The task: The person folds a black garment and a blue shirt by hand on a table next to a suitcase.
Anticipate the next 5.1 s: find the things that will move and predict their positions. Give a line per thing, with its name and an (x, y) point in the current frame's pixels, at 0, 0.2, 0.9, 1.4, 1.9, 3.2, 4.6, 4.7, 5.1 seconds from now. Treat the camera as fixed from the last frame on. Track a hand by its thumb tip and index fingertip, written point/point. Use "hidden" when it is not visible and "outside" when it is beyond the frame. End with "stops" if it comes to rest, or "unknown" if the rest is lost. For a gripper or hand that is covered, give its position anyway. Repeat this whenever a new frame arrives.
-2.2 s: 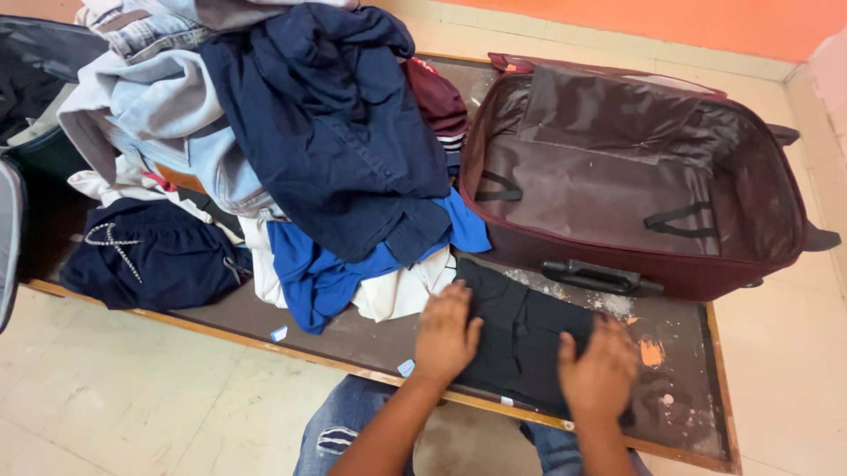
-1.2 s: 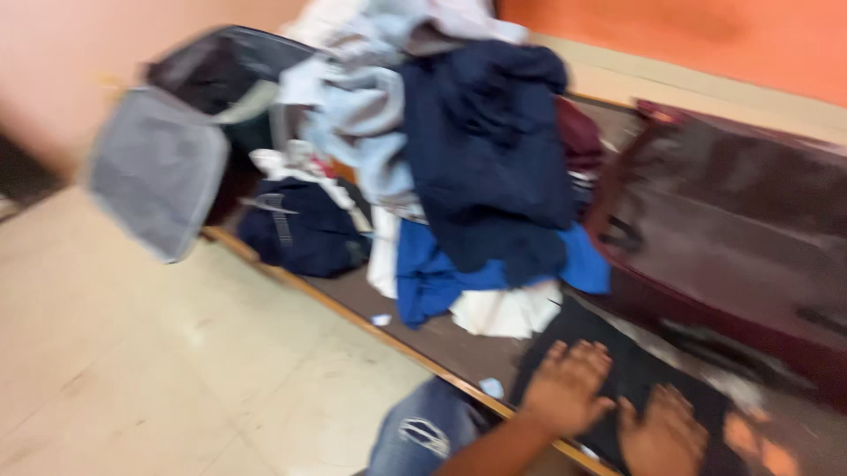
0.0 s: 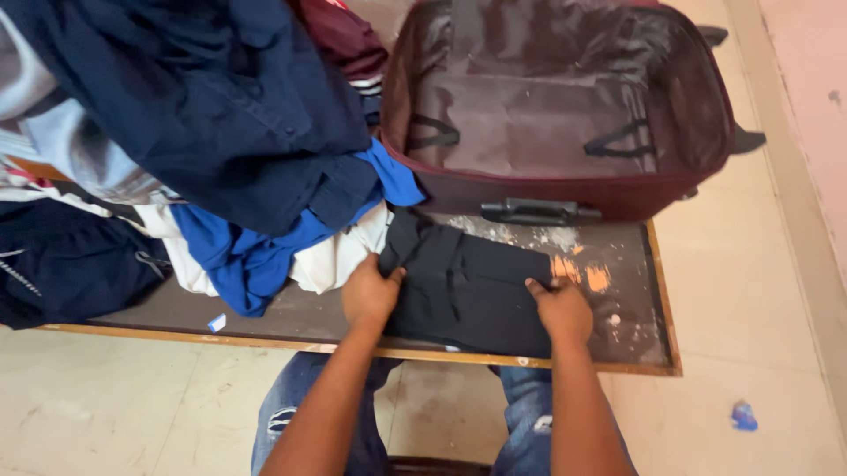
black garment: (470, 288) (474, 290) (497, 298) (509, 298) (485, 289) (509, 286) (531, 196) (544, 125) (510, 61)
left hand: (407, 275)/(383, 270) (417, 269)/(390, 242) (483, 339)/(471, 286) (442, 292)/(414, 269) (413, 276)/(397, 264) (516, 336)/(511, 317) (452, 182)/(434, 159) (459, 115)/(440, 94) (451, 32)/(417, 29)
right hand: (530, 283)/(553, 286) (524, 293)/(545, 303) (572, 283)/(605, 271) (564, 288)/(597, 295) (538, 289)/(565, 284) (549, 274)/(563, 283) (608, 209)/(621, 169) (616, 141)/(631, 98) (567, 38)/(588, 15)

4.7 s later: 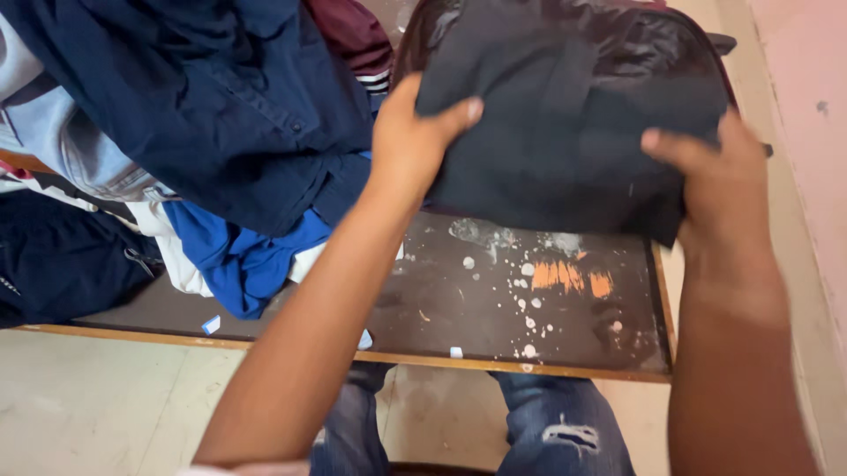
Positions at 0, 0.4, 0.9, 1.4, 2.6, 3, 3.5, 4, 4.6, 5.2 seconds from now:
black garment: (569, 126) (527, 53) (496, 101) stops
navy blue button-up shirt: (212, 106) (212, 106) (212, 106) (212, 106) (276, 41) (453, 295) (480, 308) (493, 323) (607, 270) (430, 185)
left hand: (478, 112)/(457, 87) (466, 19)/(429, 15) (419, 109)/(389, 67) (404, 306)/(393, 278) (383, 252)/(383, 243) (499, 413)/(478, 408) (396, 296)/(370, 274) (447, 325)/(447, 309) (688, 352)/(657, 350) (322, 197)/(347, 167)
right hand: (648, 146)/(666, 99) (590, 31)/(613, 7) (578, 106)/(601, 89) (486, 303)/(492, 299) (492, 282)/(485, 287) (498, 289)/(490, 296) (538, 287)/(554, 287) (521, 334)/(532, 259) (725, 133)/(725, 135) unknown

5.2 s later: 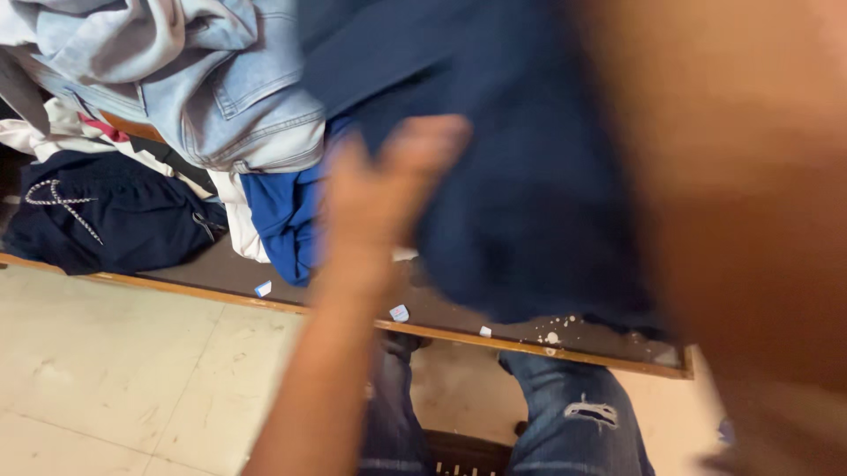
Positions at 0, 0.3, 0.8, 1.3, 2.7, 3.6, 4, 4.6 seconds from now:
navy blue button-up shirt: (516, 159) (427, 294) (422, 283) (450, 285) (455, 258) (461, 258) (459, 261) (482, 269)
left hand: (436, 161)/(447, 143) (278, 234)/(280, 233) (279, 253)/(260, 248) (272, 249)/(286, 257) (300, 257)/(299, 244) (376, 297)/(369, 281) (380, 302)/(382, 285) (377, 284)/(395, 263)

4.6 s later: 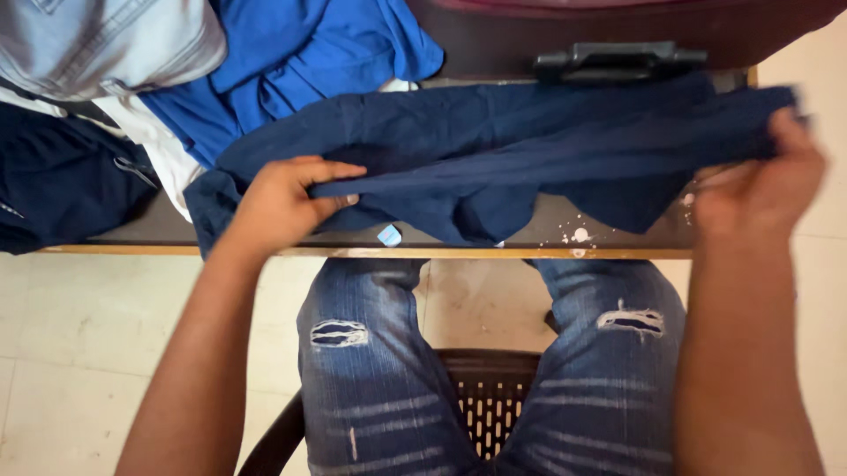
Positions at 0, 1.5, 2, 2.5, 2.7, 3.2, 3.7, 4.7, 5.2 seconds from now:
navy blue button-up shirt: (476, 159) (514, 175) (474, 171) (478, 178) (478, 172) (497, 162) (503, 174) (485, 189) (499, 293)
left hand: (338, 208)/(355, 176) (503, 123)/(470, 119) (567, 206)/(587, 188) (563, 276)/(581, 264) (526, 272)/(543, 253) (346, 230)/(319, 171) (324, 224)/(308, 174) (272, 263)/(267, 213) (189, 298)/(210, 272)
right hand: (771, 119)/(766, 98) (708, 155)/(711, 169) (722, 158)/(724, 168) (559, 108)/(558, 99) (549, 98)/(553, 73) (601, 75)/(608, 33) (758, 111)/(779, 88) (660, 181)/(669, 156) (779, 159)/(792, 154)

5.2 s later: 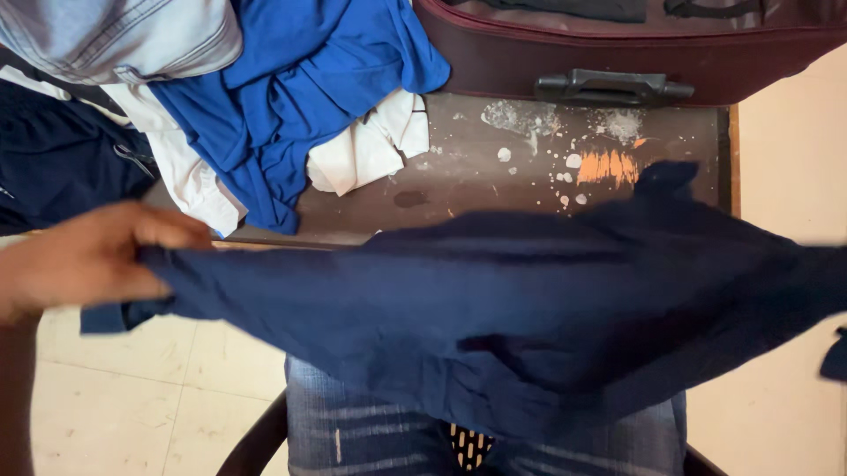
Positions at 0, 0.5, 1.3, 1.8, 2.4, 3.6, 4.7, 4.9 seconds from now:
navy blue button-up shirt: (496, 304) (500, 199) (502, 157) (490, 162) (507, 179) (474, 177) (463, 201) (457, 204)
left hand: (190, 285)/(212, 261) (392, 186)/(389, 168) (625, 206)/(626, 168) (606, 127)/(605, 107) (623, 201)/(626, 191) (600, 266)/(606, 248) (237, 194)/(221, 188) (224, 175)/(215, 168)
right hand: (770, 197)/(782, 193) (731, 146)/(746, 143) (818, 138)/(815, 103) (807, 144)/(800, 108) (786, 157)/(784, 123) (728, 222)/(736, 212) (680, 247)/(695, 221) (675, 246)/(690, 223)

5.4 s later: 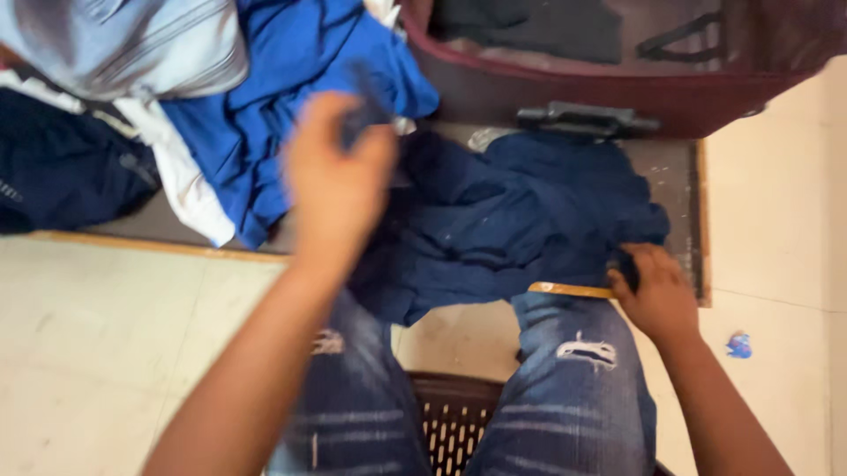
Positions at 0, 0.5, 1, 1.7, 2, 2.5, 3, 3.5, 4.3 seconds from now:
navy blue button-up shirt: (490, 218) (508, 207) (529, 213) (527, 211) (535, 215) (530, 207) (537, 209) (549, 213) (558, 210)
left hand: (380, 135)/(365, 117) (569, 278)/(556, 245) (484, 286)/(455, 239) (476, 261)/(453, 233) (498, 281)/(480, 249) (584, 269)/(574, 244) (526, 173)/(511, 163) (547, 176)/(530, 158) (555, 191)/(536, 171)
right hand: (613, 274)/(626, 247) (651, 259)/(663, 232) (482, 211)/(500, 167) (678, 245)/(686, 232) (676, 267)/(694, 258) (657, 255)/(701, 239) (652, 238)/(669, 227) (616, 215)/(654, 203) (722, 217)/(726, 221)

